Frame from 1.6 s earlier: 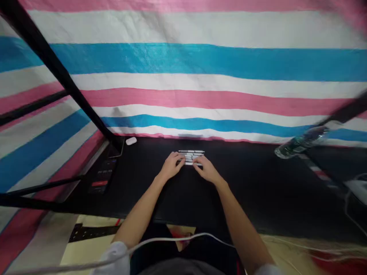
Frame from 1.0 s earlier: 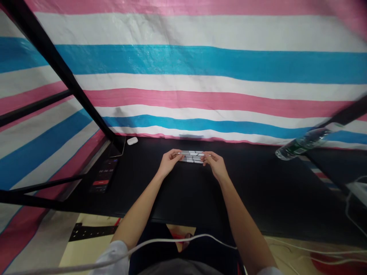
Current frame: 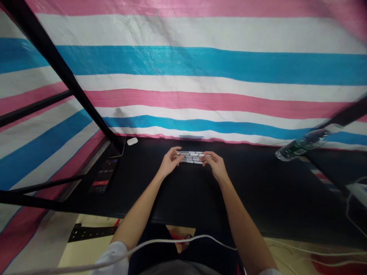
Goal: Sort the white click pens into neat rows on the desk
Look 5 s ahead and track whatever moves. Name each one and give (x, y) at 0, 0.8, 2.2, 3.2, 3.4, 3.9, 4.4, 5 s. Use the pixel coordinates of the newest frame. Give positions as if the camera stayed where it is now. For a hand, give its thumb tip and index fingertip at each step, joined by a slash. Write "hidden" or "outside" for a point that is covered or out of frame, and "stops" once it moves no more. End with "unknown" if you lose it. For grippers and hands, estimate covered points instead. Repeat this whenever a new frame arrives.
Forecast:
white click pen: (193, 154) (194, 155) (191, 160) (198, 162) (198, 162) (193, 162) (205, 158) (206, 157)
grey pen grip section: hidden hidden hidden (168, 151) (174, 155) (180, 155) (168, 150) (169, 150)
thin pen ink refill: hidden hidden hidden (189, 157) (189, 157) (183, 155) (177, 153) (180, 153)
left hand: (183, 156)/(182, 149) (183, 155)/(183, 154) (182, 155)/(178, 163) (168, 148)/(169, 150) (175, 154)/(177, 153) (185, 157)/(186, 156) (174, 148)/(172, 150) (175, 149)/(174, 150)
right hand: (204, 155)/(202, 154) (203, 154)/(202, 154) (195, 164)/(192, 159) (196, 162)/(191, 158) (196, 162)/(191, 156) (192, 164)/(188, 158) (207, 152)/(201, 152) (207, 153)/(203, 150)

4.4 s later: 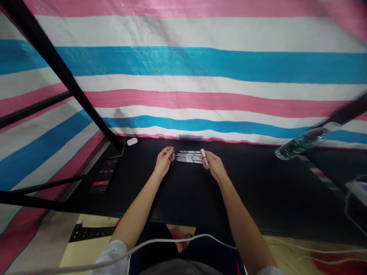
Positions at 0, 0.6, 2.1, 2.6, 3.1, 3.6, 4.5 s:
white click pen: (204, 157) (205, 157) (191, 170) stops
grey pen grip section: (168, 150) (168, 150) (169, 150) (172, 153) (174, 155) (172, 154) (171, 154)
thin pen ink refill: (177, 153) (179, 153) (180, 152) (187, 154) stops
left hand: (173, 148)/(172, 150) (175, 148)/(174, 150) (174, 148)/(173, 149) (180, 152)/(179, 152) (183, 154)/(183, 154) (181, 153)/(180, 152) (179, 152)/(179, 154)
right hand: (206, 152)/(200, 152) (206, 152)/(203, 150) (190, 170)/(190, 171) (194, 160)/(195, 155) (198, 155)/(198, 156) (206, 151)/(204, 154) (207, 150)/(201, 153)

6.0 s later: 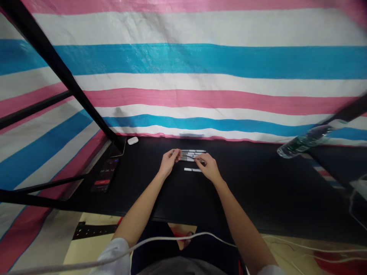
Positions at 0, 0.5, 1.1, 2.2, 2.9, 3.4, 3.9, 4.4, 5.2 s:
grey pen grip section: (172, 153) (173, 152) (179, 149) (178, 148) (179, 149) (181, 151) (181, 150) (181, 150) (179, 148)
thin pen ink refill: (193, 158) (195, 156) (198, 151) (195, 152) (195, 152) (194, 153) (193, 152) (192, 152) (190, 148)
left hand: (179, 149)/(181, 152) (173, 149)/(178, 147) (176, 149)/(176, 147) (175, 148)/(174, 147) (176, 148)/(176, 147) (180, 150)/(179, 150) (180, 151)/(180, 149) (180, 151)/(179, 149) (176, 148)/(175, 147)
right hand: (196, 159)/(194, 160) (199, 158)/(196, 159) (204, 156)/(202, 157) (200, 156)/(199, 155) (201, 155)/(200, 155) (200, 156)/(198, 155) (203, 152)/(206, 153) (204, 152)/(203, 152) (202, 157)/(202, 159)

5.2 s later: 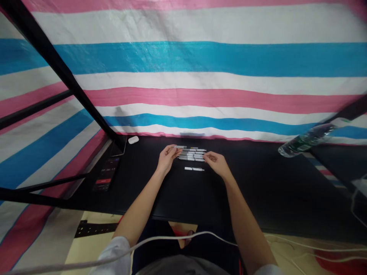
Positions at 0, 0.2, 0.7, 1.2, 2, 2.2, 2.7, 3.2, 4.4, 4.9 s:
white click pen: (194, 169) (193, 168) (199, 159) (206, 150) (199, 151) (198, 151) (197, 151) stops
right hand: (203, 156)/(203, 159) (200, 170)/(201, 168) (203, 160)/(204, 158) (211, 152)/(214, 150) (207, 154)/(209, 152) (205, 154)/(208, 152) (204, 154)/(207, 152) (206, 151)/(206, 154) (206, 151)/(206, 151) (207, 151)/(207, 150)

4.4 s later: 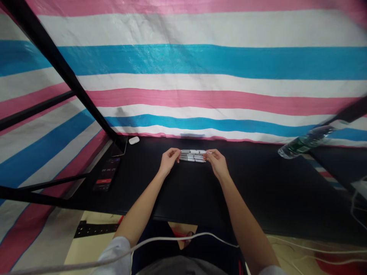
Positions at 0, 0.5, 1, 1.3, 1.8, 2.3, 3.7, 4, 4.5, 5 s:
white click pen: (195, 152) (195, 152) (195, 152) (195, 152) (196, 152) (196, 152) (214, 157) (215, 156) (215, 156) (203, 160)
left hand: (181, 150)/(181, 152) (180, 151)/(181, 150) (181, 151)/(181, 152) (182, 152)/(181, 149) (182, 152)/(181, 149) (183, 152)/(182, 152) (180, 150)/(182, 154) (180, 150)/(183, 154) (181, 150)/(183, 155) (188, 156)/(189, 157)
right hand: (206, 152)/(206, 152) (207, 152)/(207, 151) (207, 152)/(207, 151) (207, 152)/(207, 151) (206, 152)/(207, 151) (206, 152)/(207, 151) (233, 150)/(231, 157) (235, 150)/(232, 157) (235, 150)/(232, 158) (223, 149)/(220, 159)

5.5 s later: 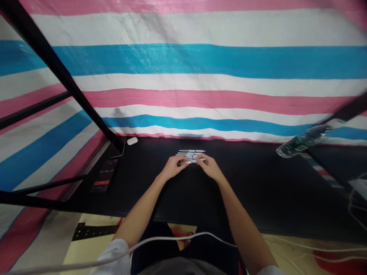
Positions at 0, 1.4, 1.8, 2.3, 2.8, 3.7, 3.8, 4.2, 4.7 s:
white click pen: (194, 161) (190, 176) stops
left hand: (189, 164)/(189, 162) (181, 158)/(181, 158) (178, 161)/(180, 160) (181, 154)/(181, 153) (180, 153)/(180, 153) (182, 155)/(182, 151) (182, 155)/(183, 152) (179, 151)/(180, 158) (181, 154)/(180, 156)
right hand: (196, 159)/(196, 161) (203, 159)/(203, 159) (201, 163)/(201, 162) (205, 153)/(204, 154) (206, 152)/(205, 152) (205, 153)/(204, 155) (204, 153)/(204, 156) (202, 155)/(203, 154) (200, 157)/(202, 157)

